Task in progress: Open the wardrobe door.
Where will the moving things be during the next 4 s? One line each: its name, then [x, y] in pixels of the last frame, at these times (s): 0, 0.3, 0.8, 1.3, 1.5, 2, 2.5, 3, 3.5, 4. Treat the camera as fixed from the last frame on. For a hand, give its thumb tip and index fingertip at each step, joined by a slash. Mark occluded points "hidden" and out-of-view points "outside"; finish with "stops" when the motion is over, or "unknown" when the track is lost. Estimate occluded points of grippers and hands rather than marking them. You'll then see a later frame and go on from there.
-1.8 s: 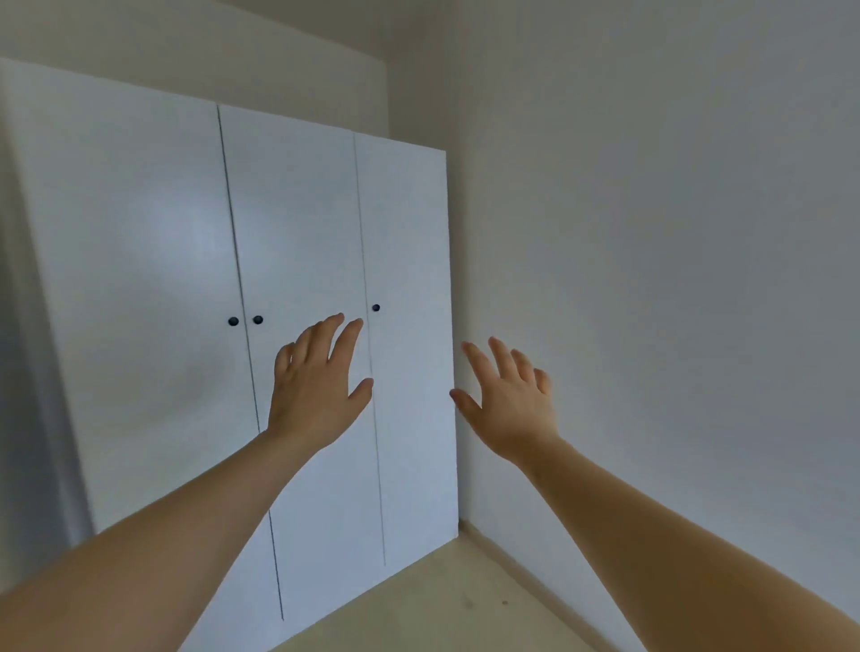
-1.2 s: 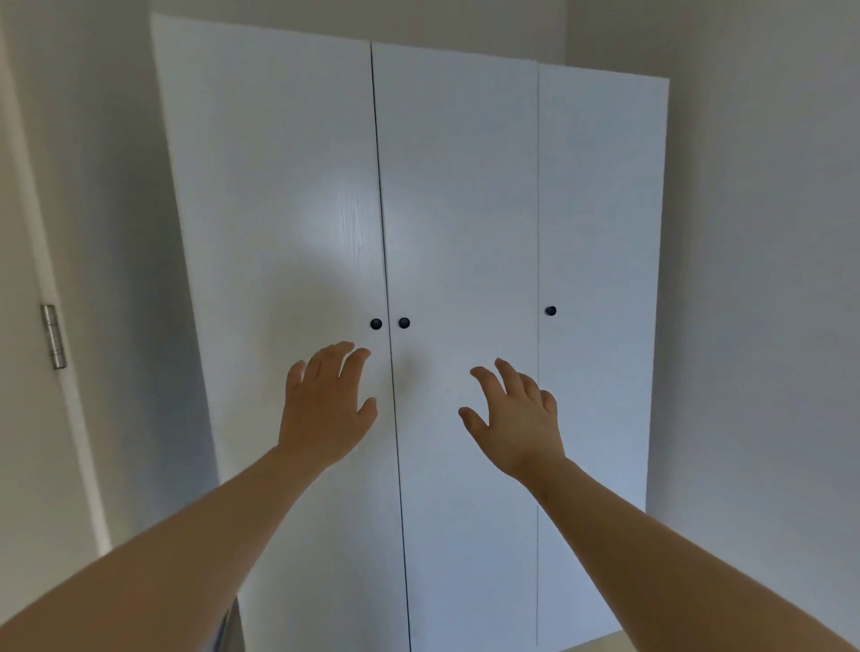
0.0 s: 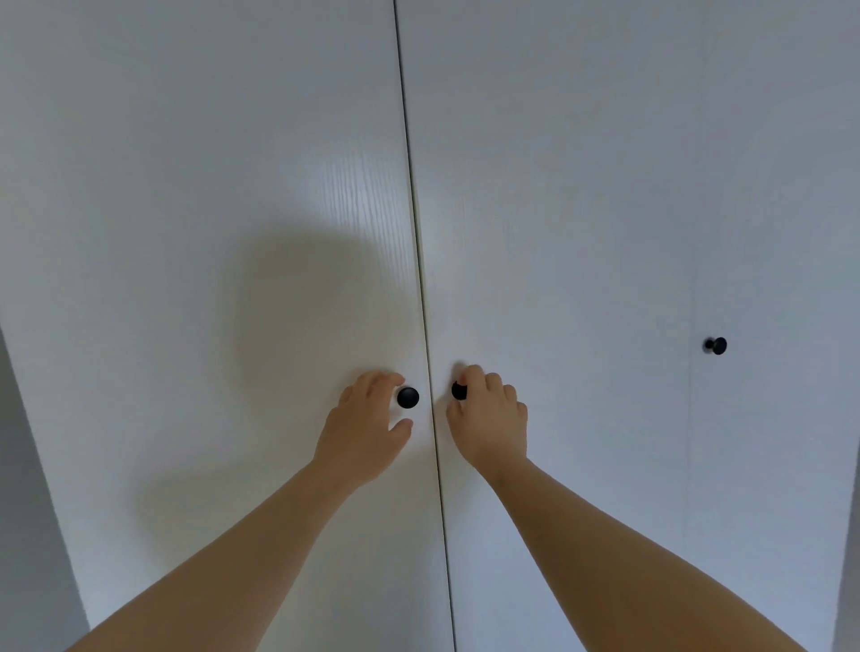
white wardrobe door, right-hinged: [558, 323] [563, 318] [766, 374] outside outside [809, 327] stops
white wardrobe door, left-hinged: [222, 316] [222, 316] [222, 316] [222, 316] [222, 316] [222, 316] [214, 325] [235, 390] outside outside
left hand: [405, 412]/[401, 371] [401, 411]/[405, 373] [538, 451]/[551, 406] [833, 513]/[814, 446] outside/[837, 452] [463, 467]/[466, 430] [410, 407]/[411, 378] [409, 454]/[399, 459] outside unknown
right hand: [455, 392]/[459, 375] [453, 390]/[449, 389] [712, 448]/[744, 508] outside outside [663, 499]/[642, 483] [467, 461]/[462, 450] [487, 499]/[475, 487] outside outside

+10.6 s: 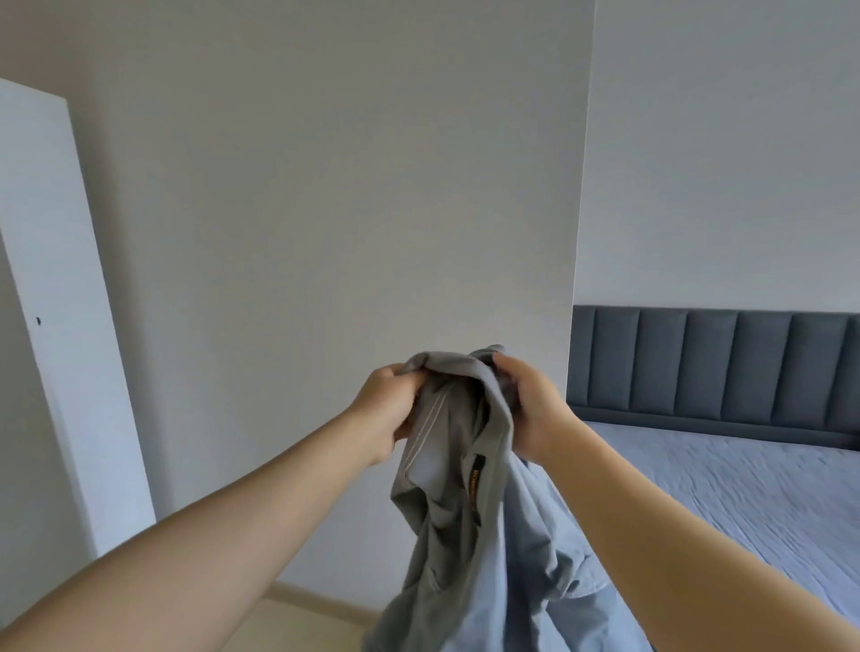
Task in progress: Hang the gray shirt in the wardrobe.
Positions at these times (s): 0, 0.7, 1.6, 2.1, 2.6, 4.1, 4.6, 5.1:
gray button-up shirt: [484, 524] [418, 502] outside outside outside outside outside outside
left hand: [430, 370]/[440, 376] [360, 288]/[368, 280] outside outside outside outside outside outside
right hand: [481, 355]/[458, 367] [464, 445]/[463, 448] [9, 438]/[14, 456] outside outside outside outside outside

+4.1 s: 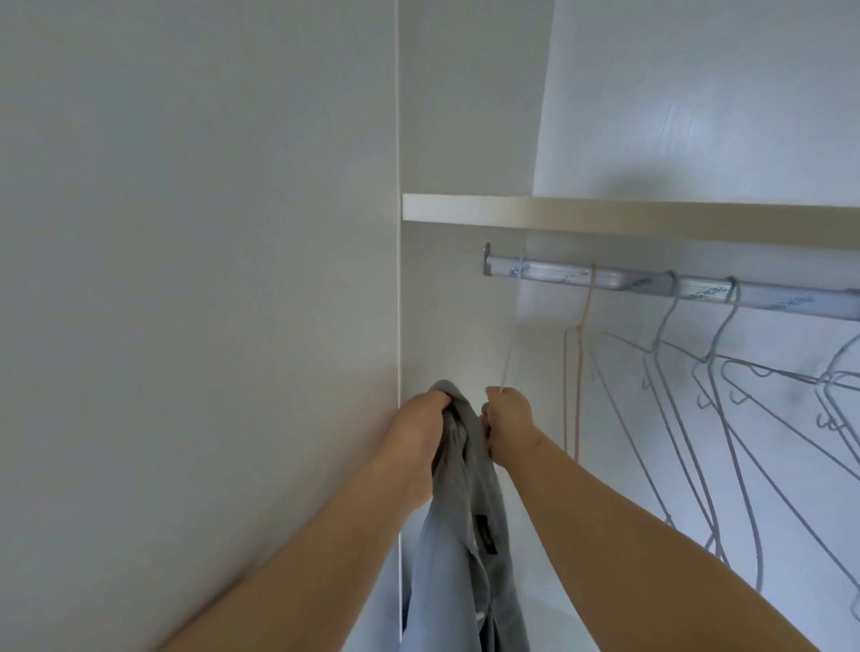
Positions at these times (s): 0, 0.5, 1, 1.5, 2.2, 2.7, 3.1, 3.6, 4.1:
gray button-up shirt: [460, 538] [461, 575] outside hidden outside outside hidden hidden hidden
white clothes hanger: [511, 356] [544, 435] outside hidden hidden hidden hidden hidden hidden
left hand: [453, 399]/[469, 417] [465, 399]/[479, 419] [586, 390]/[567, 323] unknown
right hand: [490, 396]/[485, 400] [548, 446]/[542, 467] outside unknown

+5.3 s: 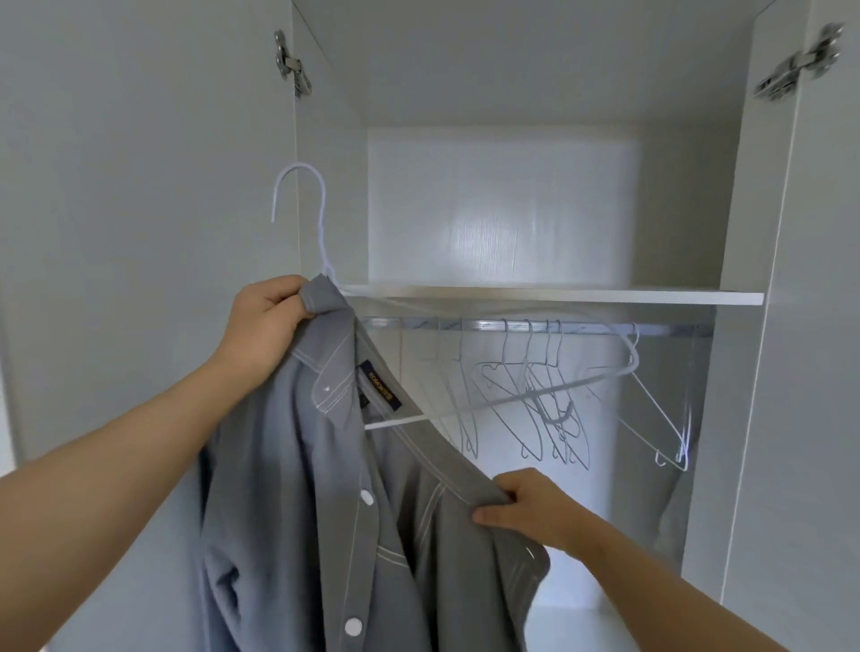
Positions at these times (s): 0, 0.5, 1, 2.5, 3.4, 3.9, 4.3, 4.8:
gray button-up shirt: [349, 504] [406, 519] [492, 537] [495, 574] [496, 575] [407, 538] [363, 453] [360, 431]
white clothes hanger: [376, 356] [409, 432] [496, 393] [530, 464] [495, 460] [394, 408] [367, 342] [364, 321]
left hand: [321, 296]/[323, 313] [377, 370]/[363, 372] [457, 384]/[471, 388] [478, 451]/[485, 447] [461, 426]/[455, 415] [360, 415]/[363, 410] [336, 380]/[345, 380] [342, 355]/[349, 352]
right hand: [467, 508]/[481, 512] [573, 424]/[574, 439] [553, 425]/[554, 437] [546, 397]/[544, 442] [542, 468]/[544, 498] [420, 471]/[410, 479] [373, 388]/[364, 388] [367, 352]/[357, 358]

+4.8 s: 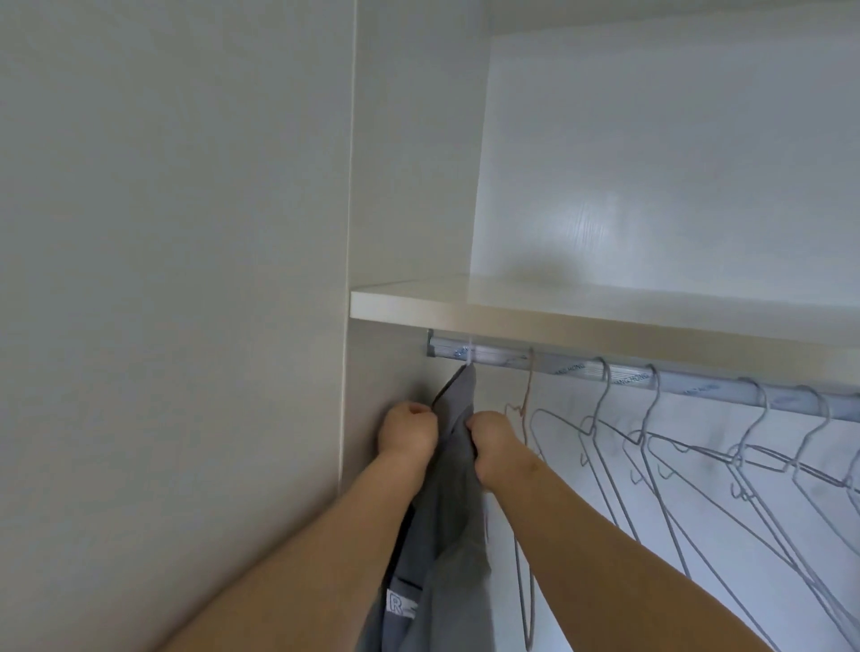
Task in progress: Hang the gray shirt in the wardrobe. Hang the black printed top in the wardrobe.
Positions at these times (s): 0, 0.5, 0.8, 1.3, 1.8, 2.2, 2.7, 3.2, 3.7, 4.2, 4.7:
gray button-up shirt: [441, 538] [427, 570] [427, 620] [427, 620] [427, 620] hidden hidden hidden hidden hidden hidden
white clothes hanger: [470, 360] [455, 386] [455, 386] [455, 386] hidden hidden hidden hidden hidden hidden hidden
left hand: [424, 420]/[436, 412] [417, 448]/[432, 434] [434, 487]/[449, 482] outside unknown
right hand: [468, 418]/[449, 422] [444, 468]/[431, 468] [462, 515]/[451, 511] outside unknown

